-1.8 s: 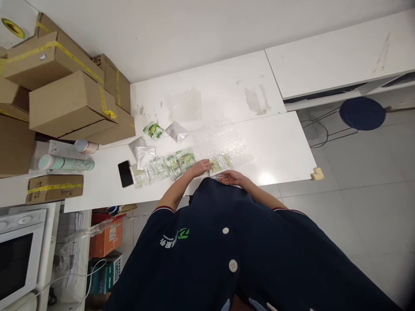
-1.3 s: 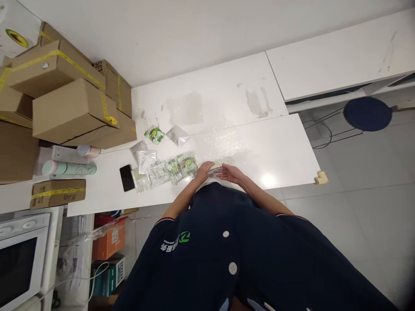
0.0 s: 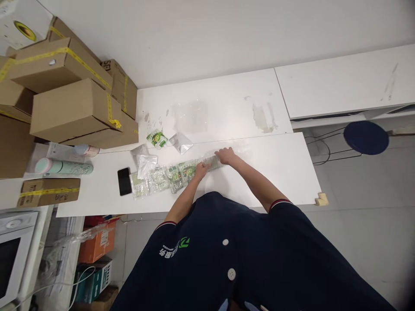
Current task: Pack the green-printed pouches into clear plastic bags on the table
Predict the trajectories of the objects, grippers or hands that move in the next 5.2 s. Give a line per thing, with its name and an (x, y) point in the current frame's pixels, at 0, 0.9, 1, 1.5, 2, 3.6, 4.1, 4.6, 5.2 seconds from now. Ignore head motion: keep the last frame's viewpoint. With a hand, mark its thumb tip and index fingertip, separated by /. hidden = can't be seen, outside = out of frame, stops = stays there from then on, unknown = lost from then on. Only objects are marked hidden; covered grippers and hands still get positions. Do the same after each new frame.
pale green pouch with white label: (211, 162) (214, 177) (217, 181) (221, 186) (222, 190) (208, 167) stops
silver foil pouch: (181, 143) (181, 143) (181, 143) (181, 143) (181, 143) (175, 141) (169, 140) (231, 159) (244, 177)
clear plastic bag: (220, 157) (222, 162) (223, 166) (223, 172) (222, 184) (208, 166) stops
clear plastic bag: (191, 117) (191, 117) (191, 117) (191, 117) (191, 117) (189, 121) (240, 139) (245, 147) (250, 157)
left hand: (211, 165)/(209, 165) (220, 163)/(214, 157) (222, 166)/(217, 162) (223, 173)/(219, 174) (222, 178)/(216, 174) (182, 153)/(182, 146) (165, 150)/(168, 150) (217, 164)/(221, 161) (238, 183)/(242, 183)
right hand: (219, 159)/(215, 158) (220, 181)/(216, 177) (226, 175)/(223, 172) (226, 176)/(228, 165) (224, 185)/(221, 179) (200, 125)/(200, 126) (248, 149)/(250, 148) unknown

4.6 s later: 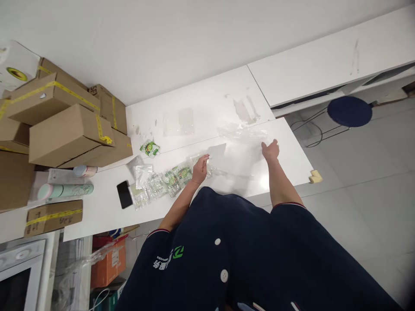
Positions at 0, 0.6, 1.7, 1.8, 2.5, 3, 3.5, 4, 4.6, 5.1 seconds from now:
silver foil pouch: (217, 154) (235, 170) (232, 175) (234, 173) (232, 175) (231, 161) (228, 160) (229, 167) (226, 162) (228, 173)
clear plastic bag: (231, 141) (238, 149) (239, 154) (240, 153) (241, 153) (238, 148) (235, 148) (234, 159) (230, 152) (228, 164)
left hand: (205, 160)/(209, 158) (231, 176)/(234, 176) (221, 184)/(226, 178) (222, 183)/(227, 178) (220, 178)/(226, 174) (222, 160)/(223, 165) (221, 160)/(219, 155) (227, 171)/(229, 167) unknown

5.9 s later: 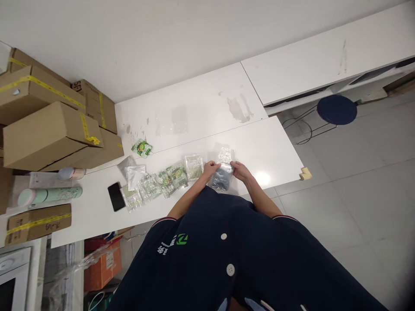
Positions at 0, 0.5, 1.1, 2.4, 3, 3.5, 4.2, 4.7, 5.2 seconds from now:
silver foil pouch: (221, 179) (224, 181) (223, 182) (211, 157) stops
green-printed pouch with white back: (142, 149) (142, 149) (142, 149) (142, 149) (143, 149) (155, 153) (161, 143) (187, 141) (186, 143)
clear plastic bag: (222, 168) (224, 173) (222, 179) (211, 157) stops
clear plastic bag: (172, 120) (172, 120) (172, 120) (172, 120) (180, 131) (187, 138) (173, 130) stops
left hand: (220, 164)/(216, 167) (221, 170)/(216, 157) (217, 175)/(216, 174) (154, 156)/(145, 152) (155, 156)/(152, 154) (155, 164)/(156, 162) (157, 154)/(159, 153) (179, 154)/(184, 150) (179, 151)/(181, 149)
right hand: (230, 162)/(233, 164) (231, 163)/(236, 164) (224, 175)/(227, 174) (180, 136)/(181, 126) (190, 136)/(190, 137) (203, 137)/(203, 137) (173, 160)/(170, 162) (205, 147)/(203, 147) unknown

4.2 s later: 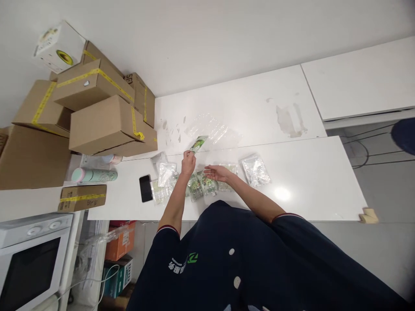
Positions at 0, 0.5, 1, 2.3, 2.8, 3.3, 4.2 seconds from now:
green-printed pouch with white back: (198, 144) (223, 146) (222, 147) (223, 150) (214, 139) (213, 145) (223, 139)
clear plastic bag: (213, 134) (213, 134) (212, 131) (218, 135) (216, 129) (216, 134) (223, 138)
left hand: (193, 156)/(196, 155) (214, 158)/(218, 155) (213, 155)/(215, 153) (211, 156)/(215, 153) (207, 139)/(204, 137) (207, 143)/(203, 139) (214, 138)/(212, 139)
right hand: (209, 165)/(206, 167) (245, 157)/(244, 157) unknown

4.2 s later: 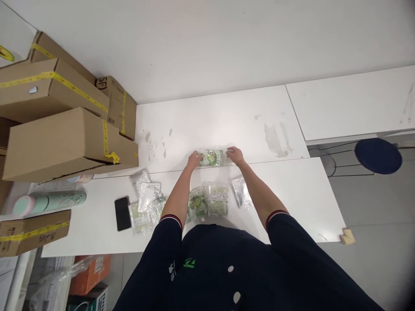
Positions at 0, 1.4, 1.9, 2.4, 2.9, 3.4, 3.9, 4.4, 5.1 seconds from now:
silver foil pouch: (241, 192) (241, 192) (241, 192) (241, 192) (241, 192) (241, 192) (244, 196) (246, 203) (235, 201)
green-printed pouch with white back: (213, 157) (210, 162) (207, 162) (206, 169) (200, 181) (202, 189) (195, 182) (197, 182) (199, 166)
clear plastic bag: (241, 192) (241, 192) (241, 192) (241, 192) (241, 192) (241, 192) (244, 194) (244, 200) (235, 202)
clear plastic bag: (213, 156) (219, 159) (213, 157) (212, 175) (206, 197) (207, 207) (200, 208) (202, 210) (211, 216)
left hand: (203, 156)/(201, 156) (217, 165)/(215, 158) (210, 164)/(199, 149) (202, 166)/(200, 171) (197, 189)/(191, 182) (200, 204)/(198, 194) (196, 200)/(197, 202) (198, 197)/(200, 199) (191, 185)/(193, 179)
right hand: (228, 153)/(227, 150) (225, 159)/(229, 162) (216, 159)/(218, 159) (217, 167)/(214, 171) (213, 195)/(208, 190) (214, 202)/(212, 195) (242, 174)/(245, 173) (242, 181)/(243, 182) (242, 182)/(237, 175)

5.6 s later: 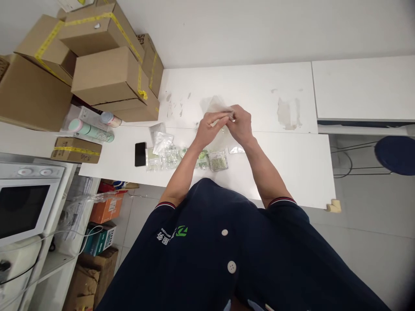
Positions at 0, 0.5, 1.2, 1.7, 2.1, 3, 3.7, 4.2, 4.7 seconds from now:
green-printed pouch with white back: (216, 112) (206, 130) (206, 130) (206, 130) (206, 130) (206, 130) (206, 130) (206, 130) hidden
green-printed pouch: (203, 159) (203, 159) (203, 159) (206, 155) (212, 153) stops
clear plastic bag: (219, 160) (223, 160) (249, 121) (252, 124) (252, 124) (252, 124) (252, 124) (252, 124) hidden
clear plastic bag: (224, 125) (230, 159) (251, 119) (253, 124) stops
clear plastic bag: (216, 112) (229, 157) (251, 119) (253, 124) stops
bunch of clear plastic bags: hidden (190, 157) (196, 155) (201, 152) (213, 123) (209, 136) (185, 160) (176, 149) hidden
silver pouch in clear plastic: (163, 143) (163, 143) (163, 143) (163, 143) (163, 143) (163, 143) (163, 143) (161, 143) (167, 135)
left hand: (223, 117)/(224, 115) (211, 144)/(211, 143) (193, 149)/(193, 149) (185, 151)/(187, 150) (183, 172)/(183, 173) (176, 159)/(172, 158) (183, 148)/(187, 152) (152, 148)/(153, 148) (153, 135)/(154, 136)
right hand: (223, 114)/(223, 112) (228, 144)/(225, 138) (265, 115)/(262, 115) (209, 140)/(210, 140) (221, 123)/(219, 120) (215, 135)/(215, 136) (190, 156)/(184, 147) (187, 140)/(195, 142) unknown

